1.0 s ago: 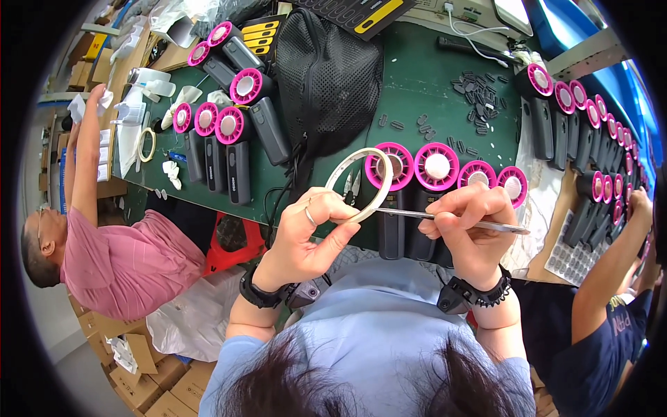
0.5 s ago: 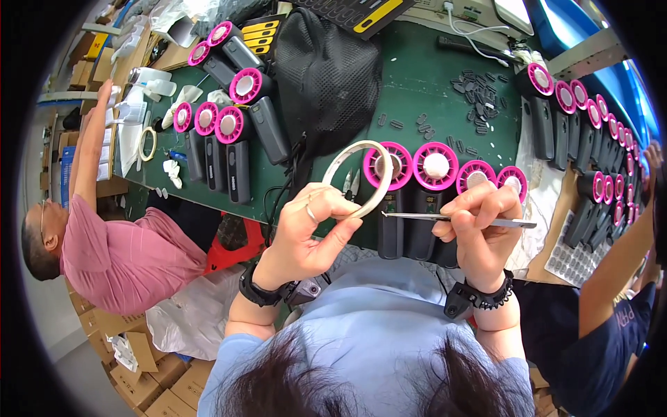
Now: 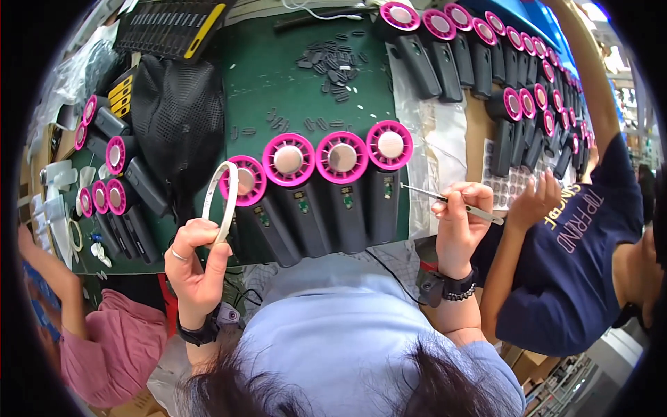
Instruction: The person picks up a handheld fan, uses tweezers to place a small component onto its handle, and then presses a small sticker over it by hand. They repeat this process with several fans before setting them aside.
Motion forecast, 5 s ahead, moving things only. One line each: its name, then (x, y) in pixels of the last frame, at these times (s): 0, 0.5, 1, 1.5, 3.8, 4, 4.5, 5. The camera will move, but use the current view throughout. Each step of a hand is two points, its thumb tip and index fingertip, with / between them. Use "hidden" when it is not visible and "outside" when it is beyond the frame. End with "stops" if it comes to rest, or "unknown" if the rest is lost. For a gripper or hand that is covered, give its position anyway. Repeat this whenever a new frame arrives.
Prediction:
white tape roll: (219, 204) (220, 205) (219, 204) (219, 203) (220, 202) (221, 204) (215, 205) (254, 204)
metal tweezers: (453, 203) (440, 209) (438, 212) (431, 228) (422, 234) (423, 234) (426, 229) (379, 198)
left hand: (221, 244)/(217, 239) (221, 242)/(219, 239) (221, 241)/(218, 237) (221, 240)/(218, 236) (227, 240)/(219, 236) (227, 240)/(220, 236) (225, 243)/(216, 238) (263, 254)/(255, 251)
right hand: (454, 193)/(463, 194) (437, 200)/(445, 200) (433, 203)/(441, 203) (418, 220)/(428, 221) (407, 226)/(413, 227) (409, 228)/(413, 226) (415, 226)/(426, 227) (382, 197)/(398, 179)

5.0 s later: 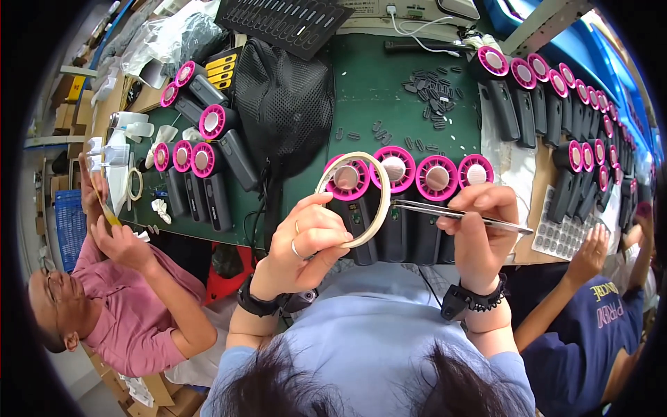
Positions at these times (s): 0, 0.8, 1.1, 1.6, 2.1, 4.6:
white tape roll: (352, 199) (347, 199) (301, 180) (312, 188) (316, 190) (317, 192)
metal tweezers: (463, 217) (458, 218) (475, 220) (484, 239) (477, 248) (480, 243)
tiny white adhesive piece: hidden (386, 212) (415, 206) (433, 222) hidden hidden
left hand: (348, 245)/(345, 240) (346, 246)/(343, 239) (310, 223)/(307, 218) (314, 225)/(311, 222) stops
right hand: (465, 216)/(480, 204) (461, 213)/(475, 205) (472, 213)/(486, 209) (471, 231)/(482, 229) (460, 239)/(466, 240) (461, 234)/(468, 228)

